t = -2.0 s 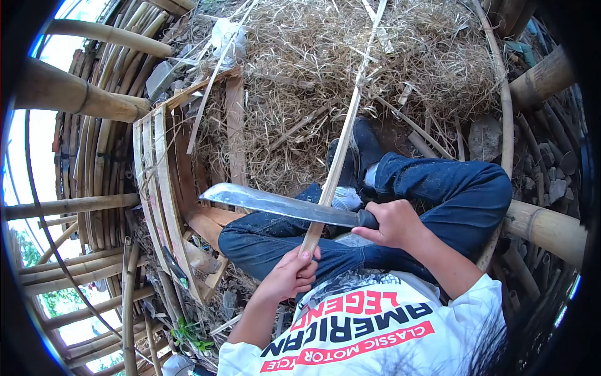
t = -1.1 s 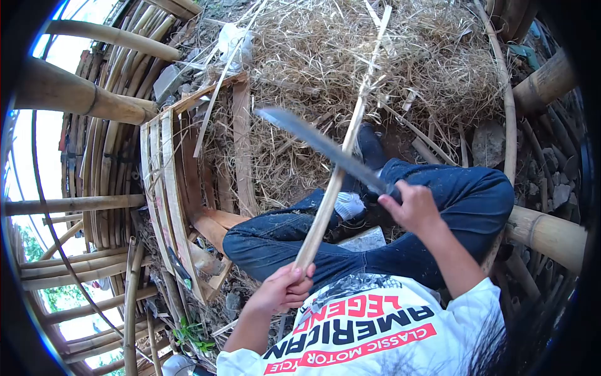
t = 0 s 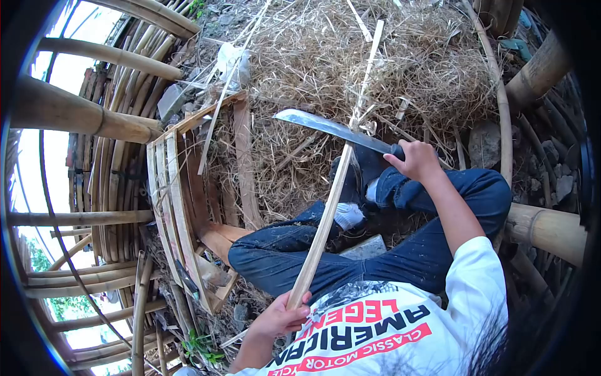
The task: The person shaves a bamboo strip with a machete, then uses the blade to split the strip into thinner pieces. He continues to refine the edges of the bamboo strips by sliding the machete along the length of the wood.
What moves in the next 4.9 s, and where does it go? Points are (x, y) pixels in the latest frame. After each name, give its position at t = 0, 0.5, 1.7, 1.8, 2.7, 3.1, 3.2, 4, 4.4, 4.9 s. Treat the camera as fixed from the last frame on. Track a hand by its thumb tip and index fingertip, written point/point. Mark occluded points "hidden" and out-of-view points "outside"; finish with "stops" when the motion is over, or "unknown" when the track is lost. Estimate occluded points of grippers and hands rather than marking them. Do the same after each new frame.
machete: (343, 133) (339, 145) (292, 251) (287, 254) (317, 219) (331, 180) (306, 204) (317, 179) (289, 248) (301, 199)
long bamboo strip: (343, 165) (346, 160) (353, 167) (353, 166) (345, 167) (343, 166) (348, 164) (346, 158) (351, 156) (354, 153)
left hand: (310, 308)/(305, 297) (315, 285)/(319, 286) (331, 286)/(327, 284) (328, 280)/(331, 284) (308, 283)/(310, 291) (311, 282)/(310, 288) (321, 279)/(321, 280) (309, 284)/(306, 291) (317, 280)/(314, 287) (322, 275)/(320, 281)
right hand: (385, 154)/(405, 151) (363, 187)/(377, 190) (345, 269)/(369, 254) (345, 275)/(368, 259) (370, 238)/(394, 229) (373, 223)/(398, 221) (352, 243)/(377, 239) (361, 208)/(385, 199) (338, 255)/(359, 235) (351, 227)/(373, 218)

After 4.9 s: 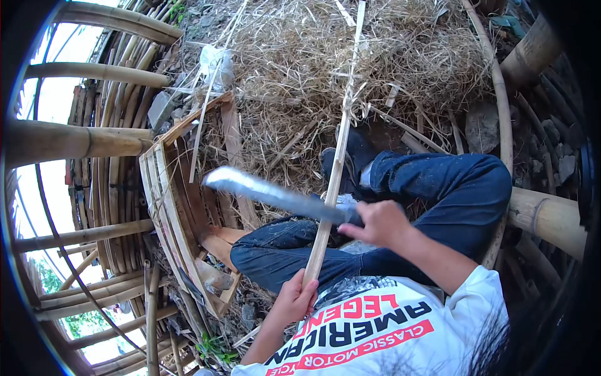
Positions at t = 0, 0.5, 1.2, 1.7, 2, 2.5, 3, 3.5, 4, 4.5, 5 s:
machete: (289, 201) (316, 143) (327, 128) (315, 139) (292, 205) (293, 235) (294, 249) (320, 189) (336, 121) (292, 234) (299, 224)
long bamboo strip: (341, 149) (336, 152) (335, 155) (334, 144) (328, 154) (337, 156) (347, 151) (345, 152) (340, 157) stops
left hand: (316, 277)/(315, 283) (308, 284)/(308, 289) (303, 292)/(302, 296) (311, 271)/(307, 271) (304, 268)/(304, 270) (323, 271)/(324, 273) (335, 269)/(329, 269) (331, 271)/(318, 274) (326, 282)/(307, 281) (342, 283)/(327, 278) (323, 269)/(311, 271)
right hand: (342, 228)/(366, 215) (362, 169)/(383, 162) (367, 153)/(387, 152) (354, 185)/(372, 183) (337, 243)/(355, 237) (340, 258)/(365, 244) (343, 256)/(367, 241) (367, 199)/(392, 186) (367, 154)/(391, 154) (341, 248)/(367, 236) (342, 244)/(370, 233)

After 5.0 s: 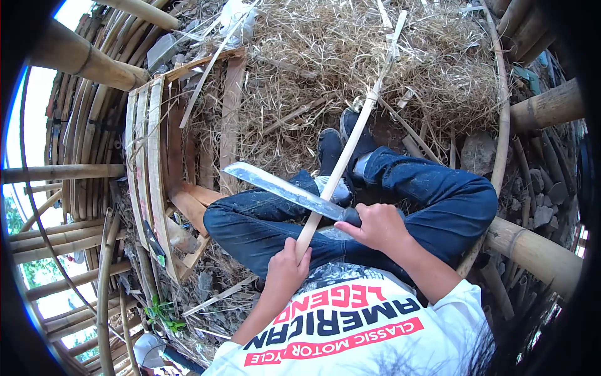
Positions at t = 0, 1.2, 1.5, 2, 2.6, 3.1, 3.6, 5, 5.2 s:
machete: (296, 195) (294, 175) (269, 220) (268, 210) (300, 170) (356, 98) (290, 181) (336, 129) (354, 108)
left hand: (310, 247)/(295, 247) (303, 243)/(294, 240) (299, 246)/(291, 233) (314, 254)/(306, 248) (308, 254)/(307, 247) (303, 270)/(301, 260) (317, 265)/(305, 258) (304, 270)/(306, 266) (305, 272)/(308, 269)
right hand: (338, 224)/(365, 219) (336, 217)/(356, 218) (319, 244)/(345, 236) (318, 244)/(346, 237) (351, 201)/(375, 197) (383, 134)/(402, 142) (339, 222)/(362, 220) (377, 164)/(400, 164) (390, 142)/(412, 146)

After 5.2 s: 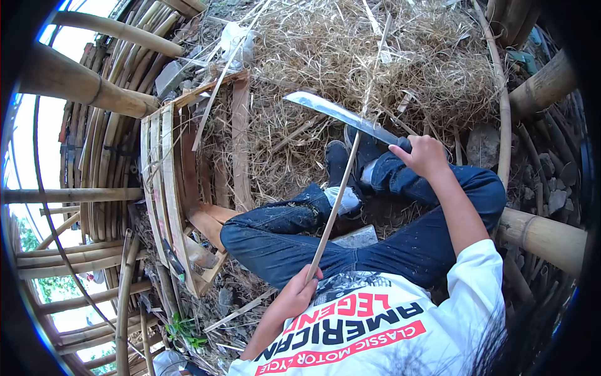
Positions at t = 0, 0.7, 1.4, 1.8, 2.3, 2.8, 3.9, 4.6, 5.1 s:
machete: (352, 118) (341, 128) (350, 115) (321, 184) (313, 191) (348, 126) (294, 209) (326, 178) (365, 102)
long bamboo strip: (354, 150) (352, 147) (358, 137) (355, 139) (358, 133) (361, 131) (367, 138) (361, 143) (365, 144)
left hand: (316, 279)/(320, 276) (322, 267)/(321, 270) (317, 262)/(319, 269) (311, 262)/(312, 273) (321, 252)/(321, 264) (321, 250)/(326, 262) (343, 262)/(329, 263) (345, 267)/(331, 261) (344, 274)/(331, 265)
right hand: (389, 147)/(412, 148) (374, 164)/(395, 166) (383, 149)/(406, 148) (366, 193)/(387, 177) (364, 203)/(384, 184) (384, 153)/(407, 150) (338, 241)/(355, 236) (367, 199)/(391, 194) (392, 125)/(413, 130)

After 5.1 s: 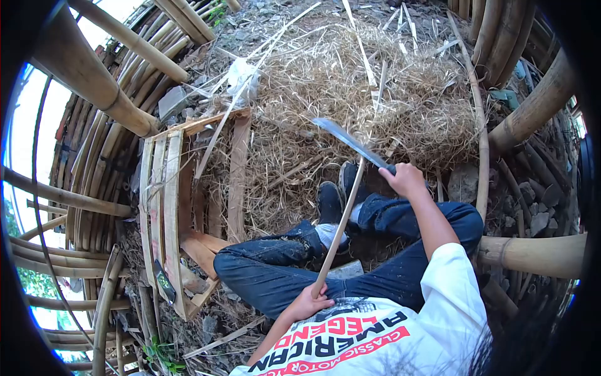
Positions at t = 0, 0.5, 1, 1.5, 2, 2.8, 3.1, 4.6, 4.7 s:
machete: (358, 148) (330, 171) (301, 250) (350, 186) (354, 167) (356, 179) (330, 177) (379, 148) (359, 179)
long bamboo strip: (356, 185) (356, 177) (364, 183) (365, 185) (357, 190) (346, 202) (335, 159) (407, 134) (400, 141)
left hand: (335, 301)/(322, 293) (335, 288)/(321, 290) (334, 288)/(328, 281) (332, 287)/(323, 291) (322, 280)/(326, 284) (319, 286)/(323, 291) (312, 268)/(313, 270) (382, 222)/(371, 220) (376, 223)/(366, 222)
right hand: (380, 169)/(398, 173) (353, 204)/(372, 207) (339, 268)/(363, 263) (376, 208)/(398, 209) (376, 195)/(397, 197) (370, 226)/(380, 220) (351, 229)/(360, 219) (433, 182)/(433, 175) (417, 200)/(417, 195)

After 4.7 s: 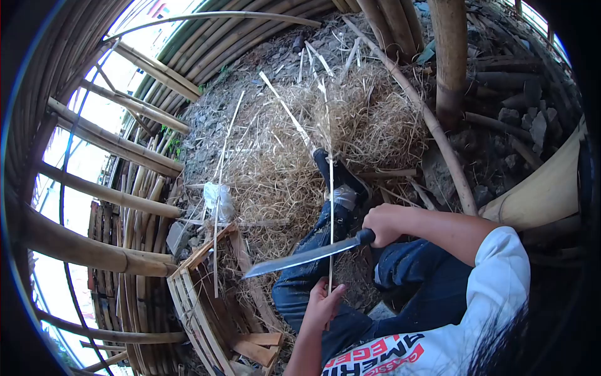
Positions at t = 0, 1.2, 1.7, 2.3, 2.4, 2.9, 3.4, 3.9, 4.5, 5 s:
machete: (315, 254) (326, 208) (309, 239) (313, 280) (313, 275) (314, 242) (321, 235) (334, 187) (303, 279) (311, 238)
long bamboo strip: (332, 202) (341, 218) (333, 220) (338, 220) (339, 220) (337, 222) stops
left hand: (344, 282)/(338, 283) (360, 299)/(349, 293) (337, 299)/(341, 294) (352, 297)/(349, 293) (354, 297)/(349, 292) (350, 302)/(349, 293) (352, 312)/(347, 299) (360, 326)/(350, 314) (349, 315)/(339, 311) (345, 314)/(334, 306)
right hand: (378, 239)/(378, 233) (385, 211)/(388, 202) (352, 244)/(369, 228) (348, 273)/(370, 255) (347, 269)/(370, 251) (350, 243)/(375, 231) (354, 235)/(378, 224) (368, 196)/(390, 190) (343, 279)/(365, 260) (351, 239)/(374, 228)

